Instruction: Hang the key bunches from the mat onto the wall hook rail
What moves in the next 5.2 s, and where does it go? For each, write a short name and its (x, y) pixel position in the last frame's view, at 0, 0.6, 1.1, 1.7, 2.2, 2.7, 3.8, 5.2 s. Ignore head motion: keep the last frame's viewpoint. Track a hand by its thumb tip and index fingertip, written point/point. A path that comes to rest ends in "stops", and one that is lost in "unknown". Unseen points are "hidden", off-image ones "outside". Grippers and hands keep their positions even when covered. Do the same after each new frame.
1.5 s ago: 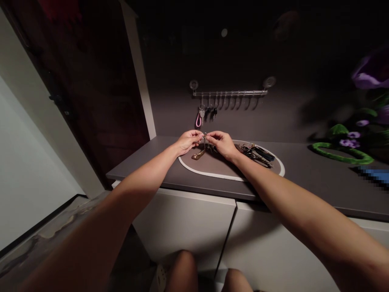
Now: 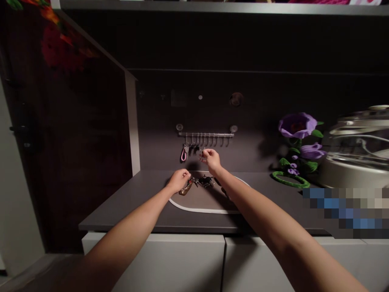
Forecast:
small silver key bunch: (202, 156) (200, 148) stops
left hand: (189, 175)/(190, 178) (190, 175)/(191, 178) (189, 175)/(190, 178) (189, 175)/(190, 177) (190, 175)/(190, 178) (190, 175)/(190, 177) (195, 177)/(194, 178) (193, 169)/(194, 169)
right hand: (203, 150)/(205, 151) (201, 141)/(202, 143) (200, 144)/(202, 145) (202, 148)/(202, 149) (202, 153)/(203, 151) unknown

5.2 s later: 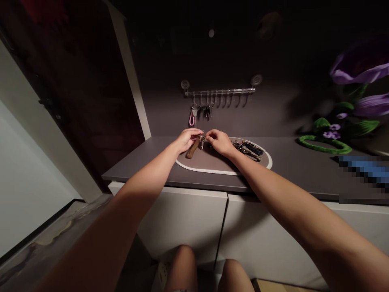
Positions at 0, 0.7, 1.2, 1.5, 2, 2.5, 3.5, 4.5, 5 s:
key bunch with brown leather strap: (195, 146) (197, 142) (202, 141) (206, 140) (213, 130) (216, 114) (215, 115) (213, 117) (213, 118)
left hand: (201, 133)/(202, 132) (203, 129)/(203, 129) (207, 132)/(207, 130) (209, 134)/(208, 133) (206, 134)/(206, 140) (207, 135)/(206, 142) (206, 135)/(206, 141) (207, 139)/(208, 143) (210, 139)/(212, 140)
right hand: (208, 137)/(205, 138) (205, 131)/(207, 133) (211, 128)/(211, 130) (214, 125)/(215, 128) (219, 115)/(221, 120) (220, 99)/(220, 105) (218, 104)/(218, 107) (219, 108)/(218, 110) (224, 115)/(223, 114)

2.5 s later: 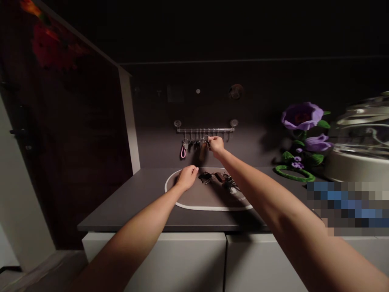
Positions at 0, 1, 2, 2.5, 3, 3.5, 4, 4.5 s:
left hand: (197, 168)/(197, 175) (197, 168)/(197, 174) (198, 171)/(199, 175) (200, 172)/(202, 172) (209, 180)/(207, 181) (208, 181)/(205, 182) (206, 177)/(203, 179) (203, 168)/(203, 173)
right hand: (207, 136)/(207, 140) (205, 139)/(205, 141) (206, 142)/(205, 144) (211, 150)/(210, 149) (218, 171)/(214, 171) (217, 176)/(213, 176) stops

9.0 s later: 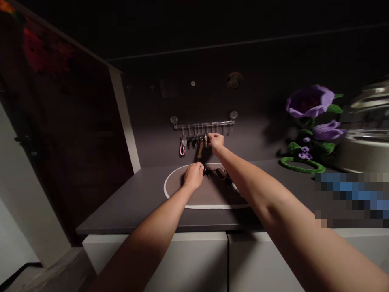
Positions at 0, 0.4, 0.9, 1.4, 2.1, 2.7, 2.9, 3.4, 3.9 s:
left hand: (202, 167)/(204, 170) (201, 167)/(203, 170) (201, 168)/(203, 169) (207, 175)/(203, 172) (201, 170)/(201, 174) (195, 162)/(197, 166) (195, 162)/(197, 163) stops
right hand: (208, 132)/(207, 135) (208, 135)/(208, 136) (212, 146)/(212, 143) (216, 165)/(212, 163) (213, 171)/(210, 171) (211, 169)/(207, 168) (209, 167)/(207, 166) (208, 168)/(207, 167) (212, 160)/(210, 161)

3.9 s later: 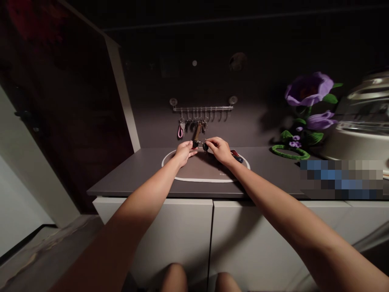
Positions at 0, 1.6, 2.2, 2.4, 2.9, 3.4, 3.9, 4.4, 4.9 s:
key bunch with black fob: (201, 146) hidden (212, 129) stops
left hand: (193, 142)/(195, 143) (201, 149)/(201, 153) (200, 149)/(200, 152) (199, 149)/(200, 153) (199, 151)/(201, 153) (200, 155)/(202, 155) (212, 151)/(213, 151) (222, 158)/(222, 158) (223, 161)/(222, 161)

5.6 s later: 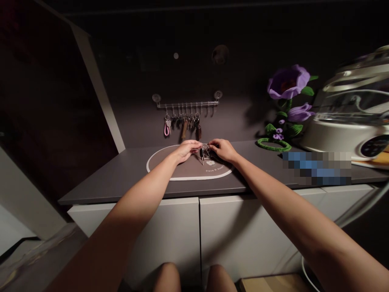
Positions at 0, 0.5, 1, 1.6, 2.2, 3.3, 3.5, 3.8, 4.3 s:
key bunch on large ring: (204, 152) (201, 147) (201, 145) (206, 145) (206, 125) (203, 122) stops
left hand: (202, 145)/(201, 145) (197, 137)/(197, 137) (197, 136)/(199, 136) (204, 140)/(202, 142) (201, 142)/(201, 146) (200, 143)/(201, 147) (200, 144)/(201, 147) (202, 145)/(204, 147) (206, 149)/(208, 148)
right hand: (210, 146)/(207, 146) (207, 144)/(204, 144) (205, 143)/(203, 143) (208, 136)/(207, 138) (210, 116)/(210, 119) unknown

